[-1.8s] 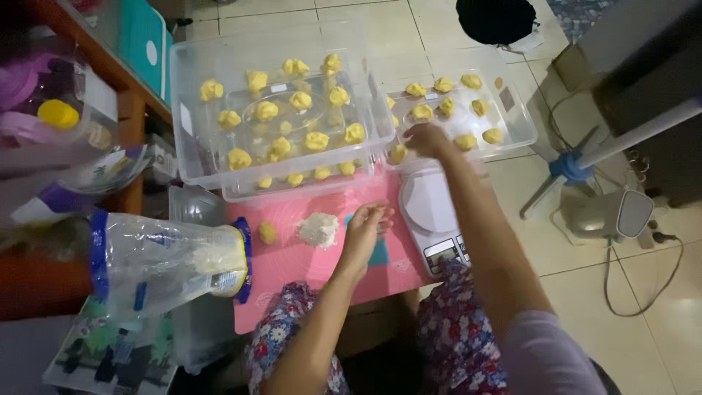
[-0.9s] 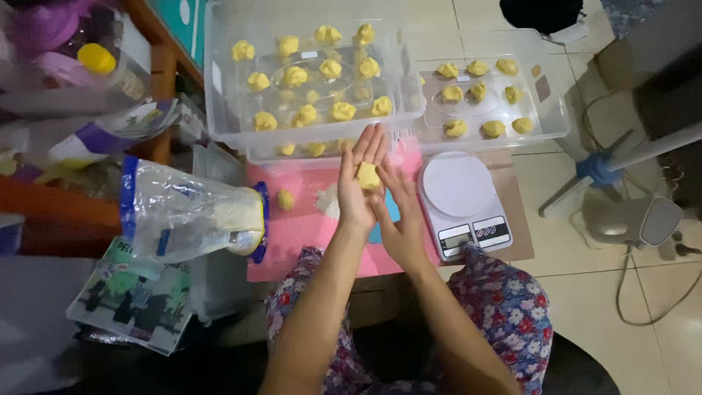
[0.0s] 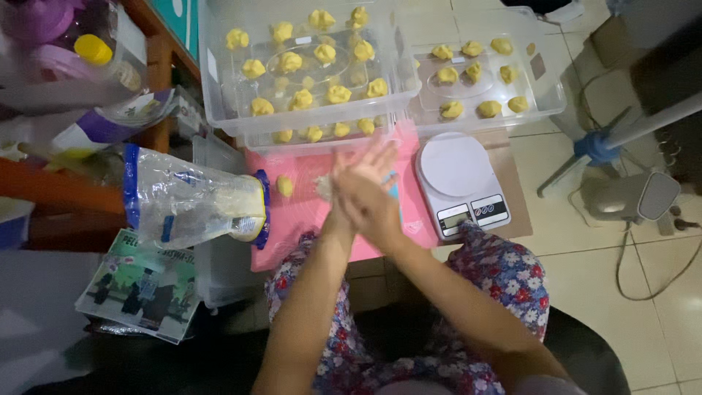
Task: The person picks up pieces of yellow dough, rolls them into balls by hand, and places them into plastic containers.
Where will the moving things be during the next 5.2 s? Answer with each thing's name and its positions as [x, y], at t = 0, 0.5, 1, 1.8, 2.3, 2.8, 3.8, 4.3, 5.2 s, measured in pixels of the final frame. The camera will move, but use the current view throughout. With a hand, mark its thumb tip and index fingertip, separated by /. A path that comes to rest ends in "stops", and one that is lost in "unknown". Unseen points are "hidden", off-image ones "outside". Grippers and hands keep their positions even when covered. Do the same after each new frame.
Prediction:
yellow dough ball: hidden hidden hidden [351, 184] [355, 184] [372, 190] [383, 215] [388, 227] [400, 223]
shallow clear plastic container: [478, 72] [478, 72] [478, 72] [478, 72] [490, 70] [502, 134] [480, 154] [473, 165] [472, 162]
left hand: [333, 146]/[379, 134] [357, 149]/[397, 148] [354, 159]/[395, 141] [325, 147]/[356, 128] [328, 143]/[360, 126] [352, 153]/[383, 148] [385, 187]/[410, 192] [403, 191]/[401, 201] [428, 198]/[401, 192]
right hand: [345, 198]/[339, 185] [355, 198]/[356, 181] [354, 196]/[355, 174] [474, 133]/[466, 109] [477, 113]/[472, 111] [439, 160]/[439, 155] [406, 162]/[406, 156] [388, 160]/[395, 159] [539, 163]/[549, 151]

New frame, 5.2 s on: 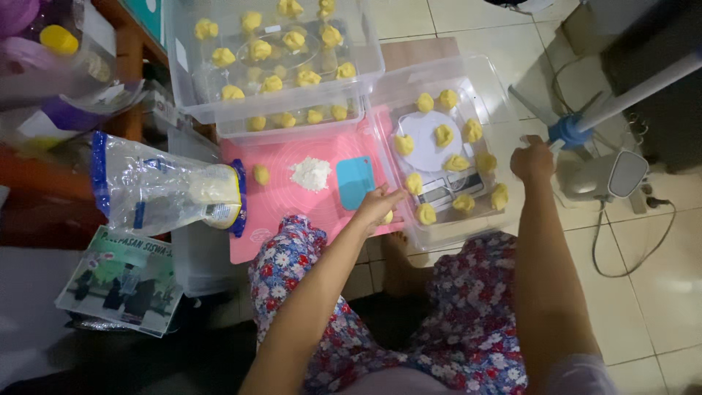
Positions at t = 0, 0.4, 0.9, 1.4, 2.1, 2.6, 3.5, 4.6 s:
yellow dough ball: [386, 216] [384, 220] [336, 183] [346, 181] [351, 183] [339, 185] hidden [322, 192]
shallow clear plastic container: [452, 151] [454, 154] [453, 151] [449, 137] [441, 136] stops
left hand: [409, 188]/[384, 184] [408, 187]/[382, 187] [331, 136]/[340, 135] [342, 135]/[357, 136] [323, 135]/[362, 117] [307, 141]/[347, 120] [288, 151]/[336, 131] [299, 139]/[347, 128]
right hand: [518, 150]/[527, 138] [507, 150]/[527, 130] [391, 193]/[392, 185] [378, 170]/[386, 153] [350, 199]/[345, 169] [358, 176]/[349, 164] [323, 203]/[336, 202] [303, 199]/[306, 168]

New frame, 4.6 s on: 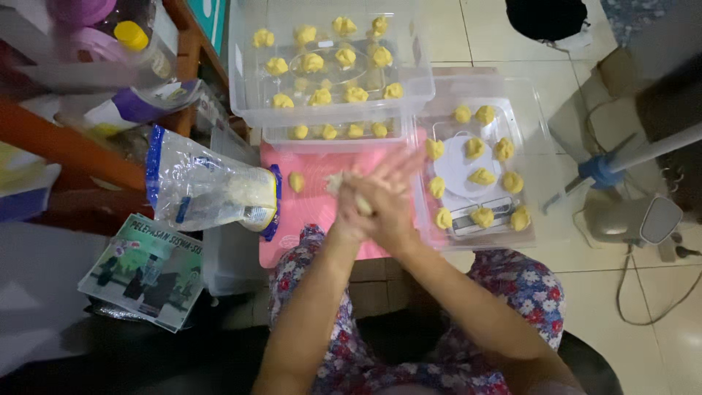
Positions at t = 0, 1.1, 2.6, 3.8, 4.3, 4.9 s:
yellow dough ball: [363, 203] [371, 183] [368, 192] [361, 192] [374, 174] [368, 188]
left hand: [348, 150]/[394, 144] [346, 127]/[378, 136] [340, 134]/[384, 115] [347, 136]/[399, 121] [363, 136]/[392, 123] [336, 141]/[379, 121]
right hand: [343, 208]/[350, 178] [352, 188]/[361, 163] [353, 199]/[360, 178] [339, 202]/[345, 175] [353, 172]/[360, 149] [356, 201]/[366, 171]

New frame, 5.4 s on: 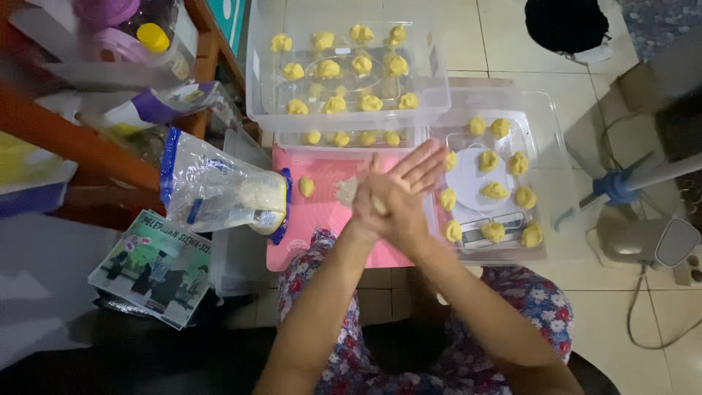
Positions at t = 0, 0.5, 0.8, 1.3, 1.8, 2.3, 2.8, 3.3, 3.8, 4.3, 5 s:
yellow dough ball: [378, 203] [390, 195] [381, 206] [383, 198] [385, 198] [373, 200] [397, 182] [415, 169] [410, 176] [414, 163] [415, 163]
left hand: [371, 146]/[430, 140] [371, 133]/[402, 139] [351, 153]/[393, 135] [365, 156]/[426, 142] [353, 154]/[402, 135] [345, 144]/[404, 125] [337, 139]/[378, 111] [405, 164]/[412, 152] [401, 150]/[423, 157] [408, 157]/[415, 139] [409, 157]/[413, 136]
right hand: [352, 210]/[362, 180] [371, 201]/[386, 188] [370, 217]/[381, 193] [361, 194]/[369, 173] [370, 201]/[382, 186] [423, 174]/[437, 143] [393, 194]/[399, 161] [408, 182]/[423, 152] [417, 172]/[417, 167] [413, 171]/[416, 150] [420, 168]/[430, 135]

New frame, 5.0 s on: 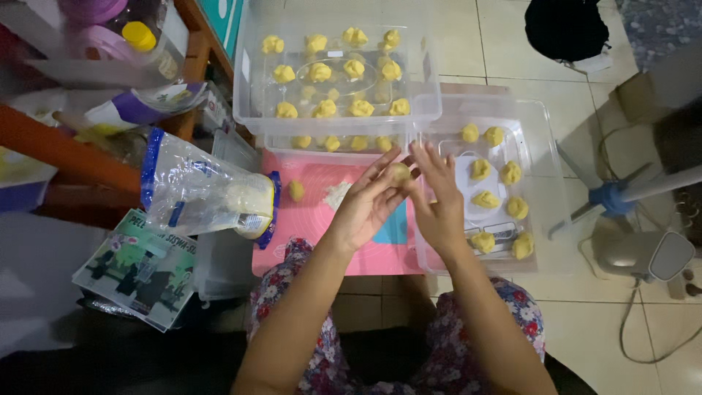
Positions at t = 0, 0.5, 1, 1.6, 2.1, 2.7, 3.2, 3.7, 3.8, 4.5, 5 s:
yellow dough ball: [398, 174] [394, 191] [395, 176] [378, 179] [381, 184] [386, 177] [382, 186] [386, 178] [384, 179] [381, 180] [384, 170]
left hand: [392, 168]/[398, 147] [389, 161]/[409, 173] [387, 166]/[398, 154] [366, 152]/[386, 160] [373, 152]/[389, 157] [373, 155]/[393, 158] [383, 159]/[394, 172] [378, 151]/[398, 158] [376, 148]/[404, 157] [378, 152]/[394, 162] [341, 161]/[392, 133]
right hand: [403, 180]/[413, 146] [398, 181]/[394, 173] [390, 182]/[398, 167] [400, 179]/[406, 163] [386, 186]/[391, 182] [380, 182]/[392, 171] [397, 190]/[397, 187] [382, 184]/[392, 181] [382, 185]/[391, 182] [383, 184]/[389, 180] [387, 183]/[393, 168]

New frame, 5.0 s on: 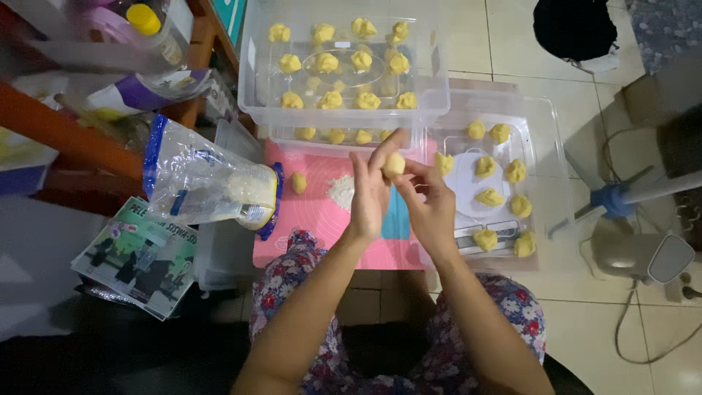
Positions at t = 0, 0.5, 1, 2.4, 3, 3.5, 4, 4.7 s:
yellow dough ball: [394, 165] [398, 162] [380, 169] [455, 143] [441, 132] stops
yellow dough piece: [475, 129] [475, 129] [475, 129] [475, 129] [477, 130] [478, 130] [430, 152] hidden
left hand: [351, 155]/[403, 128] [391, 148]/[402, 146] [348, 134]/[369, 153] [337, 128]/[357, 130] [352, 125]/[372, 131] [354, 129]/[370, 132] [390, 136]/[405, 121] [371, 202]/[421, 144]
right hand: [396, 178]/[402, 163] [411, 165]/[423, 148] [384, 175]/[390, 160] [454, 144]/[459, 134] [452, 132]/[448, 118] [474, 135]/[479, 127] [430, 168]/[438, 149] [362, 182]/[359, 165]

